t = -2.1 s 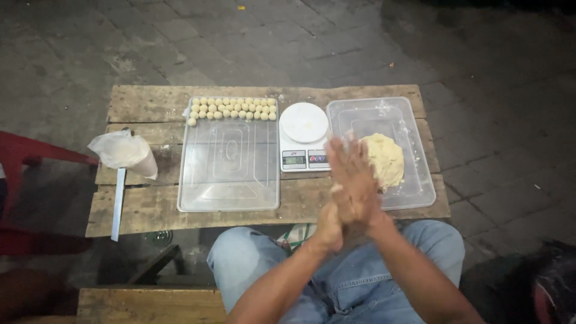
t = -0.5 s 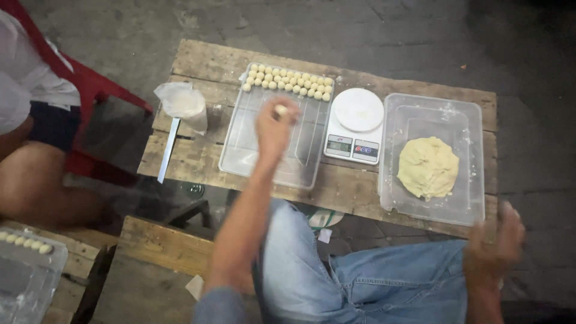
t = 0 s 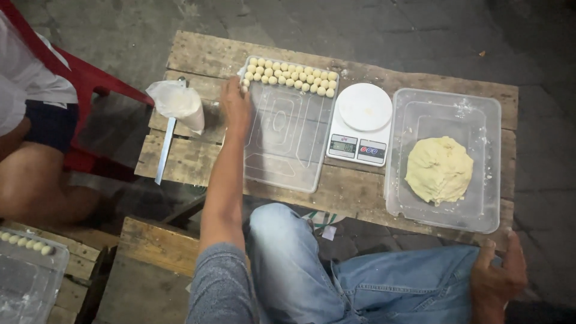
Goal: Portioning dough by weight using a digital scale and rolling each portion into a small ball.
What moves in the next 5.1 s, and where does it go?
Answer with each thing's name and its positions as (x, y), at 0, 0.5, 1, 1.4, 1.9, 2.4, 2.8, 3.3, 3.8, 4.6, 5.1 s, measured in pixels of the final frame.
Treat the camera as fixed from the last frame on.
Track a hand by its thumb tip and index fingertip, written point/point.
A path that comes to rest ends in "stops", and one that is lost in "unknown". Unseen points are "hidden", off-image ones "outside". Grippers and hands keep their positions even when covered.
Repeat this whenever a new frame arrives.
small dough ball: (259, 97) (244, 89) stops
small dough ball: hidden hidden hidden hidden hidden hidden hidden (425, 209) (442, 212) (421, 191) (425, 184)
left hand: (245, 96)/(239, 78) (244, 93)/(240, 80) (323, 115)/(315, 96) (406, 223)/(413, 208) (407, 213)/(406, 211) (404, 217)/(408, 211) (404, 215)/(408, 211) (403, 215)/(405, 212) (412, 213)/(414, 209) (417, 185)/(416, 180) (417, 178)/(415, 172)
right hand: (492, 243)/(512, 232) (493, 242)/(507, 231) (479, 227)/(486, 227) (441, 205)/(461, 198) (426, 196)/(455, 191) (434, 196)/(443, 191) (428, 196)/(440, 191) (424, 209)/(435, 203) (445, 216)/(451, 213) (420, 203)/(430, 191) (431, 191)/(437, 185)

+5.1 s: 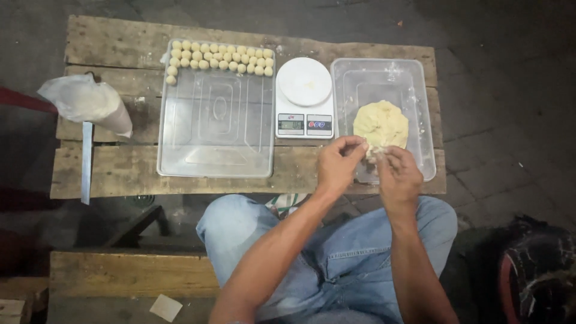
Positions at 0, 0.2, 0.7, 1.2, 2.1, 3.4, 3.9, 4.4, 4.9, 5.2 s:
small dough ball: (373, 151) (370, 146) (362, 133) (325, 88) (304, 86) (304, 86) hidden hidden hidden hidden
left hand: (365, 147)/(362, 142) (365, 144)/(361, 135) (353, 131)/(353, 129) (337, 132)/(341, 126) (356, 155)/(353, 151) (332, 137)/(325, 134) (313, 112)/(310, 103) (339, 119)/(353, 135) (336, 137)/(344, 119) (340, 147)/(354, 141)
right hand: (379, 158)/(384, 150) (374, 152)/(378, 145) (360, 141)/(372, 130) (328, 89)/(333, 87) (324, 81)/(327, 74) (308, 86)/(313, 78) (323, 127)/(330, 120) (338, 136)/(335, 127) (329, 160)/(331, 118) (336, 151)/(343, 113)

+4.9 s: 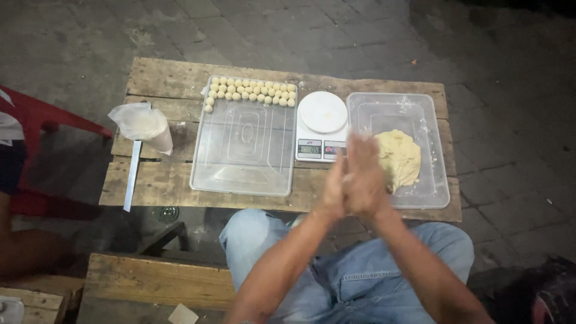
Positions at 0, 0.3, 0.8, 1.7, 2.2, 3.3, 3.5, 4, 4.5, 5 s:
small dough ball: hidden hidden hidden hidden hidden hidden hidden hidden (237, 130) (206, 114)
left hand: (352, 159)/(359, 143) (355, 168)/(368, 163) (346, 156)/(352, 139) (352, 154)/(364, 147) (341, 180)/(351, 169) (349, 185)/(358, 168) (336, 164)/(359, 152) (335, 175)/(335, 157) (250, 129)/(246, 122) (210, 118)/(199, 103)
right hand: (344, 176)/(346, 140) (351, 170)/(357, 136) (330, 201)/(335, 161) (335, 191)/(340, 149) (339, 192)/(342, 152) (359, 160)/(362, 126) (344, 169)/(348, 143) (328, 171)/(336, 137) (430, 215)/(447, 201) (435, 219)/(444, 205)

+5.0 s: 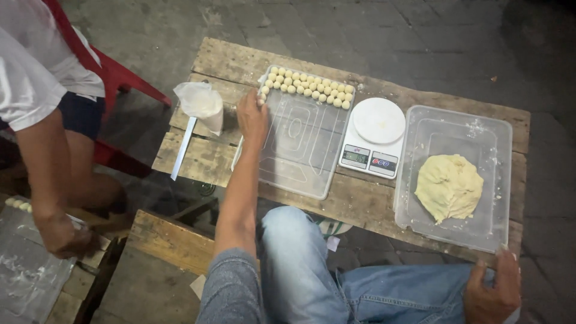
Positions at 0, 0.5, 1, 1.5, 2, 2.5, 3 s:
left hand: (264, 106)/(257, 90) (267, 107)/(255, 92) (394, 168)/(393, 155) (402, 221)/(402, 214) (404, 226)/(407, 221) (403, 224)/(401, 223) (397, 224)/(402, 220)
right hand: (485, 264)/(502, 251) (485, 264)/(499, 253) (472, 239)/(480, 239) (439, 216)/(462, 207) (441, 199)/(450, 196) (441, 204)/(454, 200) (449, 214)/(456, 213)

